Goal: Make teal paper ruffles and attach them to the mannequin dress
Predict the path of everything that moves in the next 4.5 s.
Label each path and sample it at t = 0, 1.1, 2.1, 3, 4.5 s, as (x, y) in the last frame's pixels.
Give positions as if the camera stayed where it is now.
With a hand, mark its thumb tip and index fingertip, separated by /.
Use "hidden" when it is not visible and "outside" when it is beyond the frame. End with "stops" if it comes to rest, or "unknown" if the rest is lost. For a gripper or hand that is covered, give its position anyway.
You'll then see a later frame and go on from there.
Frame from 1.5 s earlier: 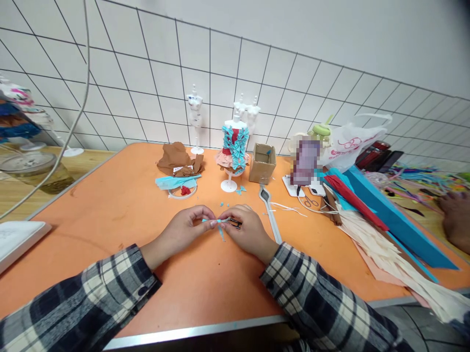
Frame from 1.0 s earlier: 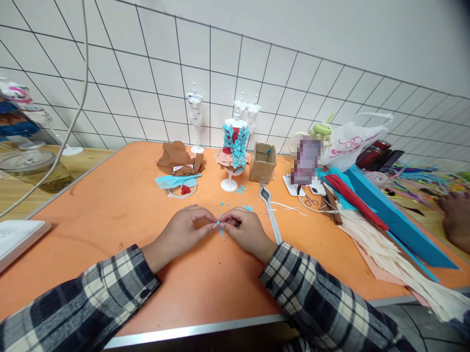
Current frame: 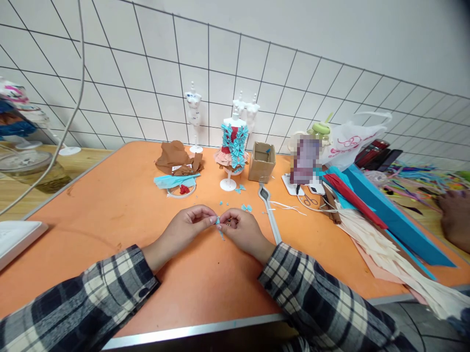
left hand: (218, 215)/(216, 217) (221, 223)/(218, 226) (216, 218)/(215, 222) (217, 218)/(216, 220) (184, 201)/(191, 200)
right hand: (217, 226)/(220, 224) (219, 220)/(223, 222) (221, 222)/(224, 223) (220, 219)/(222, 212) (228, 222)/(229, 224)

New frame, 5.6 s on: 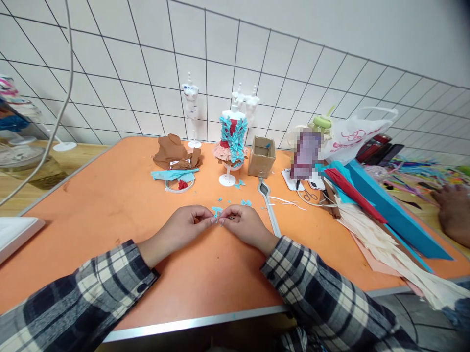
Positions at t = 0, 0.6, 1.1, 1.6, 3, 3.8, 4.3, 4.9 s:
small teal paper ruffle: (217, 213) (217, 213) (218, 214) (217, 214) (217, 220) (212, 225) (212, 223) (217, 218)
right hand: (219, 220)/(219, 221) (219, 223)/(217, 219) (222, 221)/(222, 220) (220, 222)/(221, 217) (219, 217)/(221, 217) (214, 222)/(219, 222) (215, 223)/(219, 223) (223, 216)/(222, 209)

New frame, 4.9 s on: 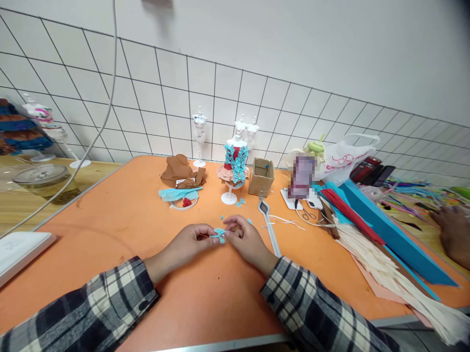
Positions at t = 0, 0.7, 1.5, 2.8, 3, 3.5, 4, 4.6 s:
small teal paper ruffle: (220, 236) (220, 232) (250, 206) stops
white tape roll: (184, 200) (184, 200) (186, 200) (187, 209) (187, 210) (191, 211) (180, 195) (183, 201)
long folded teal paper: (177, 194) (177, 194) (177, 194) (177, 194) (177, 194) (177, 194) (174, 184) (179, 190)
teal paper square: hidden hidden hidden (194, 200) (194, 200) (198, 203) (205, 192) (187, 220)
left hand: (222, 241)/(219, 243) (221, 237)/(220, 235) (180, 212)/(183, 208) (189, 219)/(188, 222) (190, 219)/(188, 222) (193, 221)/(192, 223) (180, 204)/(178, 206) (185, 213)/(187, 208)
right hand: (226, 234)/(225, 227) (223, 235)/(224, 233) (255, 208)/(253, 203) (198, 206)/(195, 202) (206, 200)/(201, 196) (205, 206)/(199, 202) (213, 197)/(208, 191) (199, 222)/(194, 210)

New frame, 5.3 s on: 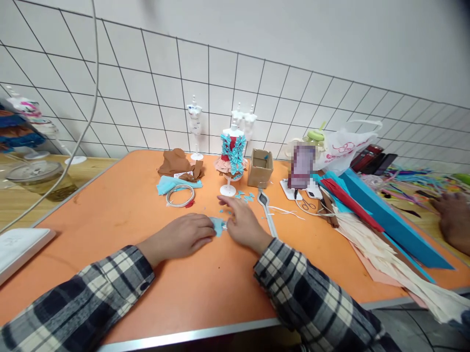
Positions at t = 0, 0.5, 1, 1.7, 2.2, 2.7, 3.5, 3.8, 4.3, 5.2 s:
teal paper square: (217, 227) (195, 205) (189, 206) (180, 208) stops
long white tape strip: (279, 209) (276, 208) (276, 208) (232, 227) (226, 218) (226, 231) (228, 230) (225, 233) (250, 206) (274, 208)
short white tape strip: hidden hidden hidden hidden hidden hidden hidden hidden (214, 214) (222, 226)
left hand: (211, 238)/(215, 238) (200, 220)/(203, 219) unknown
right hand: (233, 220)/(220, 198) (282, 208)/(275, 209) (287, 210)/(283, 209) (238, 231)/(236, 232) (242, 223)/(234, 211) (228, 229)/(225, 231) (228, 232)/(224, 221) (225, 233)/(225, 232) (252, 208)/(247, 209) (268, 210)/(274, 198)

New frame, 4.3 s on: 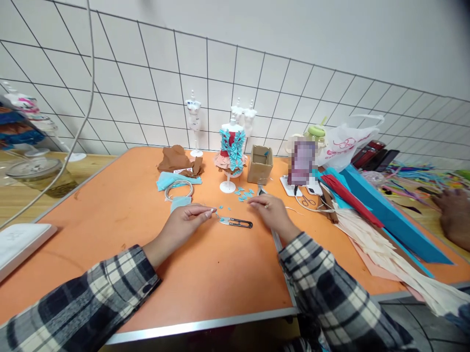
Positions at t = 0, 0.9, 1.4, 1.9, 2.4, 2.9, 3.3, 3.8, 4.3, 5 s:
long white tape strip: (250, 202) (273, 205) (276, 212) stops
short white tape strip: (214, 210) (222, 222) (217, 208) (216, 208) (230, 194) (213, 210) (213, 213) (212, 212) (210, 210) (213, 216)
left hand: (215, 212)/(216, 213) (218, 224)/(224, 223) (208, 224)/(222, 205) (208, 223)/(220, 206) (215, 212)/(217, 216) (211, 213)/(216, 218) (211, 215)/(216, 218) (210, 214)/(214, 217) (208, 214)/(214, 220) (211, 222)/(216, 227)
right hand: (251, 204)/(246, 206) (268, 206)/(274, 195) (231, 215)/(223, 205) (224, 218)/(216, 216) (234, 194)/(233, 195) (215, 214)/(214, 215) (217, 214)/(214, 214) (215, 217)/(210, 213) (213, 218)/(207, 212) (216, 218)/(216, 219)

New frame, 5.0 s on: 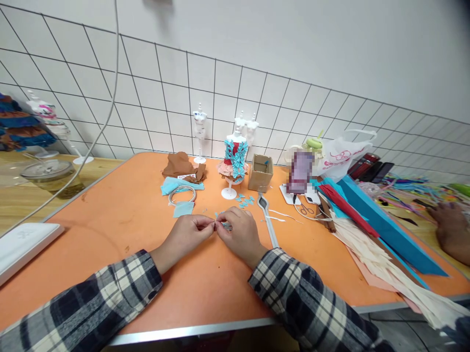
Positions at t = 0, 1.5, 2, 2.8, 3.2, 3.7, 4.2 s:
short white tape strip: (215, 221) (230, 209) (266, 168) (263, 165) hidden hidden hidden
left hand: (214, 226)/(217, 232) (203, 213)/(207, 210) (209, 216)/(213, 216) (206, 213)/(214, 214) (205, 211)/(207, 214) (207, 218)/(208, 220) (210, 230)/(212, 230)
right hand: (218, 223)/(218, 223) (237, 210)/(236, 213) (270, 168)/(269, 170) (267, 175)/(265, 166) (227, 214)/(223, 202) (216, 219)/(213, 217) (222, 224)/(221, 229)

